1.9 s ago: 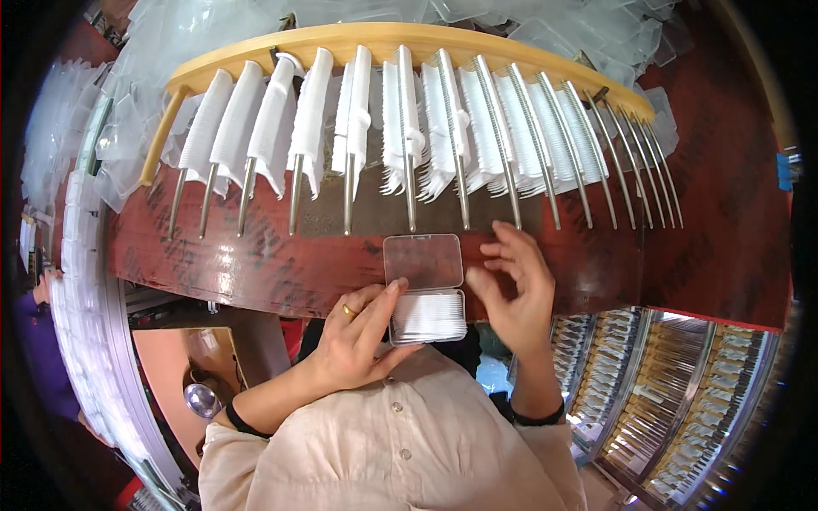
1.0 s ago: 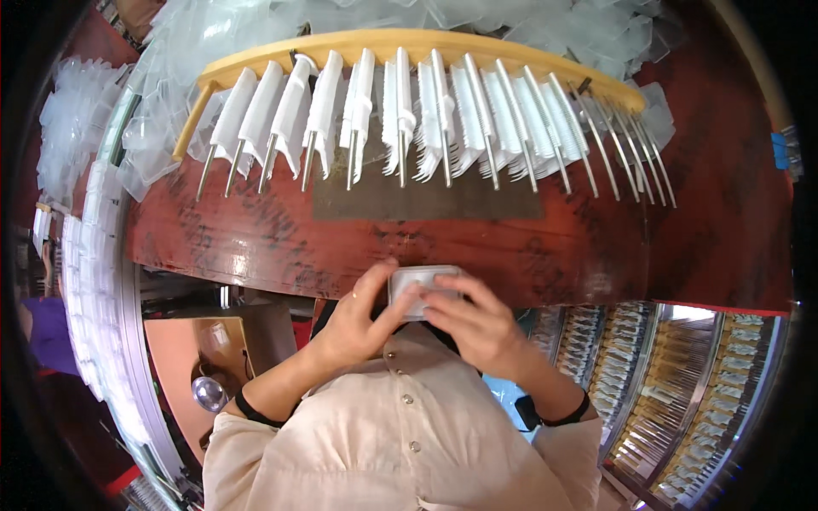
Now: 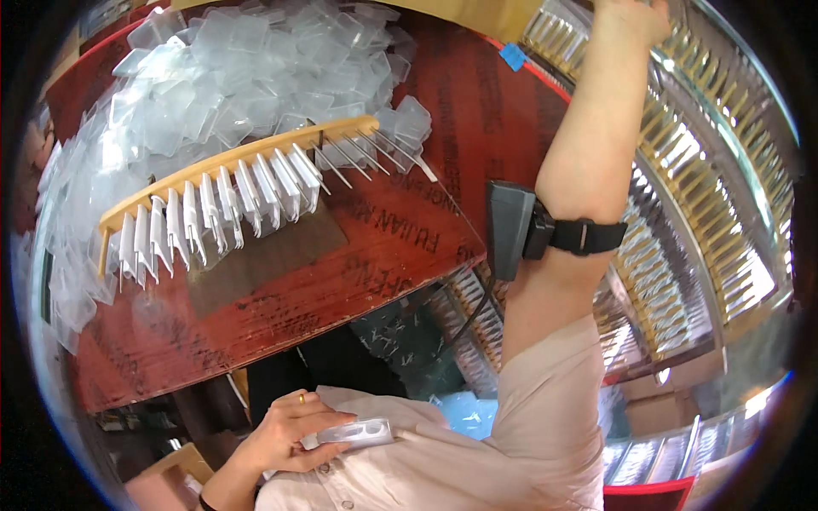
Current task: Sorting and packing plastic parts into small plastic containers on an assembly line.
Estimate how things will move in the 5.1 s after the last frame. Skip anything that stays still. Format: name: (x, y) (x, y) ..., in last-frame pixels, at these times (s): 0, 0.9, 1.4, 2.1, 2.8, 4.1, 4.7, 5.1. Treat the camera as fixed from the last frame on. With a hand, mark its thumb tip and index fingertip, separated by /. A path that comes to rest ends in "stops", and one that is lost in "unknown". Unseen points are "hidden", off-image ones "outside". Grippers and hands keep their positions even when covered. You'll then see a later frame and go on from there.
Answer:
clear hinged plastic case: (353, 434) (368, 398) (155, 389) hidden hidden hidden hidden hidden
clear hinged plastic case: hidden hidden hidden hidden (321, 288) (302, 310) (294, 333) (302, 307)
bunch of white floss picks: hidden hidden hidden hidden (318, 185) (305, 320) hidden hidden
bunch of white floss picks: hidden hidden hidden hidden hidden (330, 271) (293, 335) hidden
left hand: (343, 448)/(349, 419) (369, 415)/(365, 387) (163, 408)/(133, 377) unknown
right hand: (657, 1)/outside (543, 67)/(522, 49) (416, 166)/(427, 147) (430, 200)/(431, 181) (314, 205)/(322, 170) (329, 293)/(328, 252) (321, 346)/(309, 339) (319, 335)/(309, 320)

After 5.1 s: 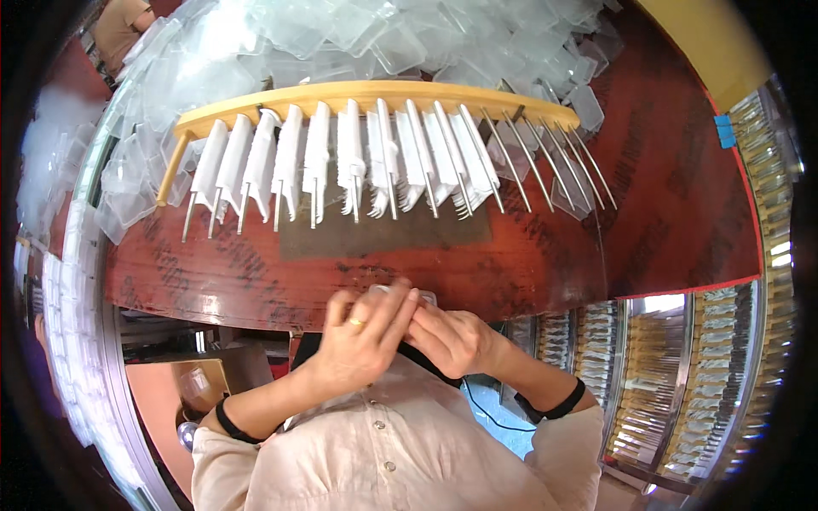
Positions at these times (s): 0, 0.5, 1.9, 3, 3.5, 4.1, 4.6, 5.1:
clear hinged plastic case: (409, 299) (116, 395) hidden hidden hidden hidden hidden hidden
clear hinged plastic case: hidden hidden (430, 275) (379, 291) (386, 298) (379, 324) (389, 322) (261, 328)
bunch of white floss picks: hidden hidden (476, 243) (381, 306) (389, 314) hidden hidden hidden
bunch of white floss picks: hidden hidden hidden hidden (513, 260) (379, 328) hidden hidden
left hand: (387, 327)/(402, 290) (135, 411)/(111, 411) (436, 311)/(417, 225) (376, 334)/(375, 265) (392, 354)/(364, 270) (375, 349)/(333, 316) (374, 352)/(375, 315) (257, 352)/(245, 330)
right hand: (415, 334)/(412, 317) (586, 196)/(584, 169) (470, 282)/(472, 202) (449, 263)/(456, 195) (507, 276)/(515, 224) (406, 326)/(401, 295) (408, 351)/(401, 339) (556, 217)/(570, 187)

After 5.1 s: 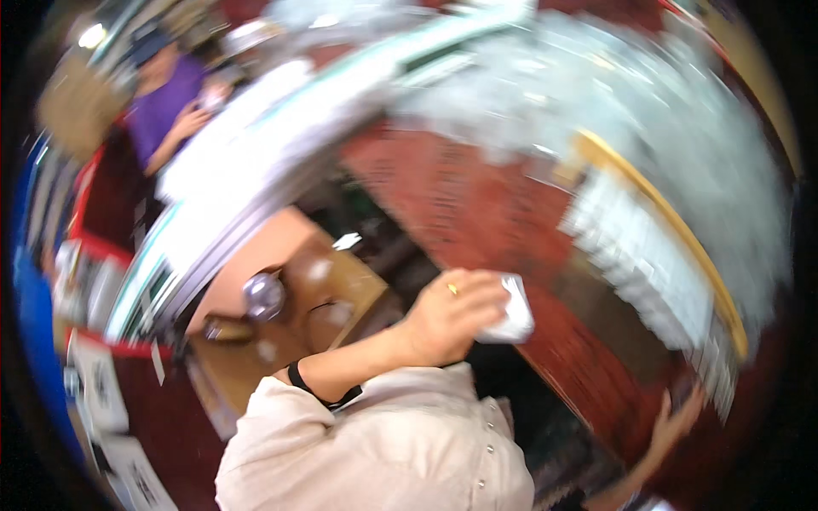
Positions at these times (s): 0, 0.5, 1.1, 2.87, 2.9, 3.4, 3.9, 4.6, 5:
clear hinged plastic case: hidden hidden (581, 378) (561, 341) (561, 341) (565, 342) (565, 336) (545, 342) (511, 288)
bunch of white floss picks: hidden hidden (670, 333) (567, 358) (568, 358) (573, 356) (572, 358) (546, 351) (504, 303)
left hand: (473, 320)/(501, 303) (184, 258)/(179, 235) (551, 398)/(581, 394) (542, 376)/(579, 329) (541, 376)/(579, 324) (540, 386)/(573, 307) (537, 379)/(587, 343) (522, 368)/(563, 311) (485, 326)/(502, 262)
right hand: (673, 395)/(697, 382) (660, 389)/(677, 375) (654, 344)/(683, 318) (601, 376)/(610, 376) (603, 377)/(611, 378) (566, 363)/(593, 324) (586, 371)/(604, 360) (554, 366)/(564, 362) (525, 379)/(550, 361)

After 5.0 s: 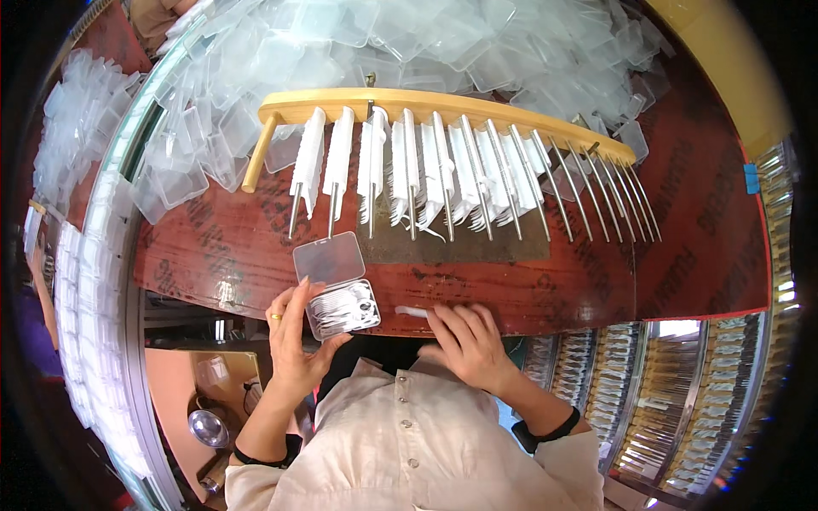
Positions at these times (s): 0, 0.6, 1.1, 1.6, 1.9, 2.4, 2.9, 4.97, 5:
clear hinged plastic case: (337, 291) (343, 298) (443, 295) (455, 305) (450, 314) (443, 325) (441, 318) (421, 317) (418, 321)
bunch of white floss picks: (343, 309) (348, 316) (451, 314) (457, 322) hidden hidden hidden hidden hidden
bunch of white floss picks: hidden hidden hidden (547, 305) (451, 330) (440, 326) hidden hidden hidden
few white floss picks: (413, 312) (417, 277) hidden hidden hidden hidden hidden hidden hidden
left hand: (348, 336)/(305, 279) (353, 343)/(311, 280) (423, 335)/(435, 287) (443, 362)/(429, 272) (434, 363)/(423, 285) (430, 357)/(396, 272) (434, 338)/(452, 301) (403, 338)/(426, 315) (405, 339)/(429, 319)
right hand: (428, 347)/(436, 317) (441, 277)/(445, 272) (530, 213)/(535, 160) (534, 329)/(552, 272) (453, 347)/(467, 294) (457, 348)/(452, 337) (450, 345)/(455, 329) (440, 338)/(434, 324) (439, 338)/(435, 323)

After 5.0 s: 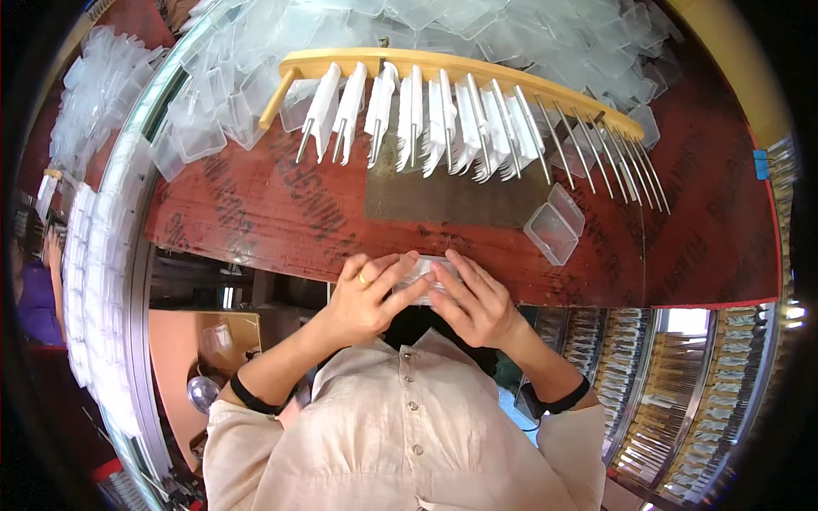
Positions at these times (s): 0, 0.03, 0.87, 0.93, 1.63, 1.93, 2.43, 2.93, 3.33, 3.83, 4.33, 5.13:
clear hinged plastic case: (424, 277) (421, 281) (418, 272) (423, 273) (425, 289) (428, 293) (417, 274) (423, 269) (367, 275) hidden hidden hidden
left hand: (404, 299)/(429, 274) (406, 299)/(431, 278) (407, 279)/(428, 249) (411, 277)/(429, 249) (415, 307)/(405, 253) (424, 314)/(427, 270) (400, 301)/(413, 266) (413, 296)/(435, 244) (362, 301)/(365, 276) (140, 428)/(121, 416) (527, 391)/(537, 373) (540, 395)/(530, 402)
right hand: (443, 302)/(437, 285) (441, 301)/(438, 284) (420, 302)/(435, 264) (423, 301)/(438, 263) (446, 302)/(448, 271) (449, 311)/(450, 273) (439, 310)/(434, 284) (444, 301)/(434, 292) (474, 282)/(484, 241) (553, 237)/(572, 203) (717, 347)/(707, 348) (607, 414)/(587, 417)

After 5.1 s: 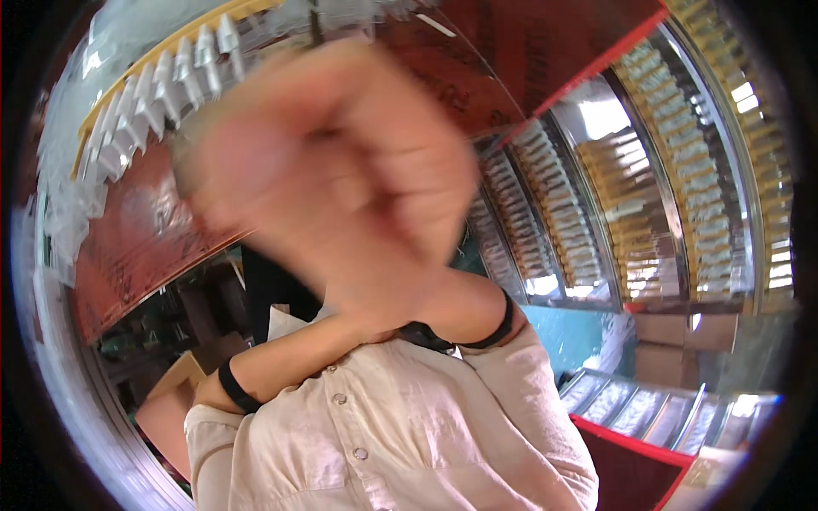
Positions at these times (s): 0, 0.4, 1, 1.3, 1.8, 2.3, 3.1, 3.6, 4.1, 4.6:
left hand: (445, 263)/(442, 277) (36, 214)/(99, 236) (370, 252)/(374, 257) (467, 323)/(498, 296) (445, 329)/(463, 321) (435, 351)/(441, 345) (417, 354)/(429, 356) (407, 349)/(420, 345) (427, 333)/(430, 323) (426, 346)/(440, 341)
right hand: (207, 133)/(240, 173) (39, 224)/(114, 243) (192, 86)/(221, 104) (251, 85)/(273, 101) (224, 95)/(241, 113) (291, 22)/(293, 55) (324, 7)/(323, 32) outside/(351, 2) outside/(340, 1) outside/(329, 13)

